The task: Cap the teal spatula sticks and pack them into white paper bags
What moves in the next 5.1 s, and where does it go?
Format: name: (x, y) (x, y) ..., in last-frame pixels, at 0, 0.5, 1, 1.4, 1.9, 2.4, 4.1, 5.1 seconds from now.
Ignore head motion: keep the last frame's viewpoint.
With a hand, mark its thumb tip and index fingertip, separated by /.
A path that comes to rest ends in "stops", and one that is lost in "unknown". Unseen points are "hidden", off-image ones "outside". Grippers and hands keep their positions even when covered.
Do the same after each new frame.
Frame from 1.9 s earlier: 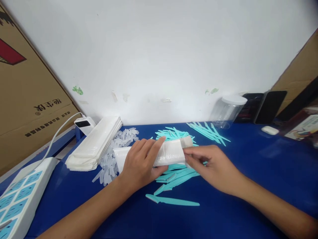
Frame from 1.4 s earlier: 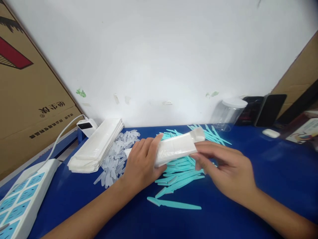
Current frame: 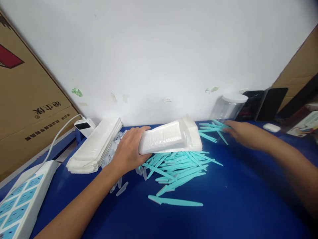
white padded bag: (166, 138) (167, 139) (168, 150) (168, 148) (169, 141) (171, 146) (161, 131) (163, 135)
bunch of capped teal sticks: (217, 127) (207, 129) (203, 148) (205, 138) (196, 132) hidden hidden hidden
bunch of capped teal sticks: (207, 137) (207, 137) (207, 137) (207, 137) (207, 137) hidden (201, 132) hidden
left hand: (150, 147)/(150, 130) (150, 149)/(151, 129) (155, 154)/(161, 136) (157, 156)/(160, 137) (154, 152)/(156, 134) (160, 155)/(162, 137) (147, 145)/(147, 130) (149, 148)/(150, 132)
right hand: (224, 127)/(229, 130) (219, 136)/(224, 141) (198, 154)/(205, 164) (203, 146)/(195, 145) (221, 130)/(213, 131) (208, 141)/(200, 137) (205, 137)/(212, 141) unknown

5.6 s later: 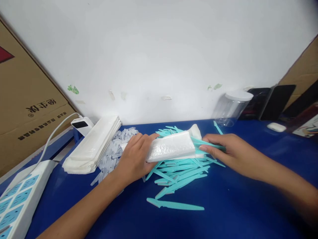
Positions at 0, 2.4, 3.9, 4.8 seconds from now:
white padded bag: (166, 147) (169, 135) (171, 153) (154, 122)
left hand: (156, 154)/(159, 137) (153, 153)/(148, 135) (161, 161)/(160, 142) (143, 145)/(138, 125)
right hand: (201, 148)/(209, 153) (221, 137)/(234, 144) (196, 155)/(193, 164) (196, 145)/(194, 136)

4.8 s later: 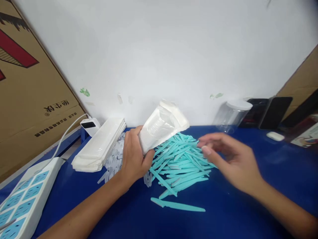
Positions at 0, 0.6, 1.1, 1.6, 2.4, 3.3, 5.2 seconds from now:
white padded bag: (161, 126) (141, 110) (154, 123) (172, 133) (230, 127) (175, 194) hidden
left hand: (150, 147)/(146, 128) (140, 129)/(145, 127) (156, 142)/(157, 130) (163, 151)/(164, 144) (170, 155)/(166, 163) (153, 140)/(159, 131) unknown
right hand: (200, 149)/(198, 141) (160, 104)/(166, 113) (148, 132)/(154, 128) (175, 114)/(175, 110) (241, 109)/(239, 108) (175, 137)/(171, 137) unknown

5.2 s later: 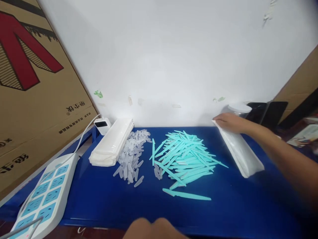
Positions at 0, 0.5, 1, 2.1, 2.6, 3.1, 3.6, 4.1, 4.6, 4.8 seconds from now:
white padded bag: hidden (229, 146) (223, 145) (226, 143) stops
teal spatula stick: (153, 152) (153, 152) (153, 152) (152, 151) (184, 156) (195, 123) (188, 131) (186, 139) (182, 139) (182, 138)
translucent plastic cap: hidden hidden hidden hidden hidden (148, 139) (154, 135) (162, 137) (168, 142) (168, 141)

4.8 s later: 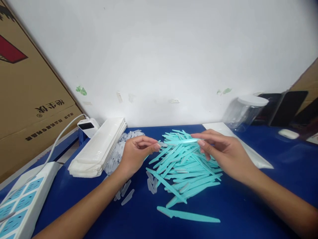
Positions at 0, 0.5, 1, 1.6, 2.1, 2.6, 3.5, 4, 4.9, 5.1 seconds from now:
white padded bag: (235, 145) (235, 145) (235, 145) (235, 145) (239, 151) (244, 153) (275, 166) stops
teal spatula stick: (180, 141) (181, 141) (179, 147) (182, 142) (185, 144) (186, 145) (210, 135) (213, 140) stops
translucent plastic cap: (162, 144) (162, 145) (165, 150) (164, 146) (164, 146) (165, 148) (199, 130) (202, 131) stops
teal spatula stick: (150, 153) (150, 153) (150, 153) (150, 153) (150, 153) (150, 153) (150, 153) (150, 151) (187, 172) (181, 159)
left hand: (161, 145)/(157, 144) (162, 145)/(157, 144) (166, 151)/(160, 149) (164, 147)/(160, 146) (164, 146)/(159, 146) (166, 148)/(160, 148) (148, 142)/(145, 143) (150, 152)/(146, 153) (187, 169)/(183, 178) (174, 157)/(176, 157)
right hand: (197, 143)/(190, 137) (198, 142)/(191, 137) (195, 149)/(187, 143) (213, 125)/(211, 127) (221, 141)/(220, 135) unknown

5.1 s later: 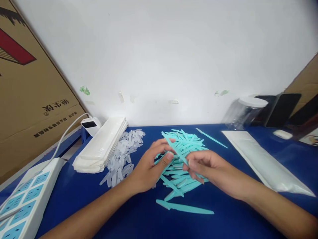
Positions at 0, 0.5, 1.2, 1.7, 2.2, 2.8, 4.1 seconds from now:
teal spatula stick: (178, 151) (193, 129) (183, 140) (181, 143) (179, 148) (214, 128) hidden
translucent plastic cap: hidden (138, 142) (163, 143) (168, 147) (167, 149) (201, 128) (200, 130)
left hand: (172, 154)/(175, 154) (140, 145)/(139, 147) (164, 143)/(162, 144) (167, 147)/(164, 148) (167, 147)/(163, 149) (156, 143)/(155, 143) (141, 142)/(147, 139)
right hand: (188, 161)/(192, 178) (199, 136)/(200, 146) (199, 138)/(195, 136) (197, 143)/(192, 139) (192, 149)/(187, 148) (220, 126)/(219, 131) (199, 145)/(196, 144)

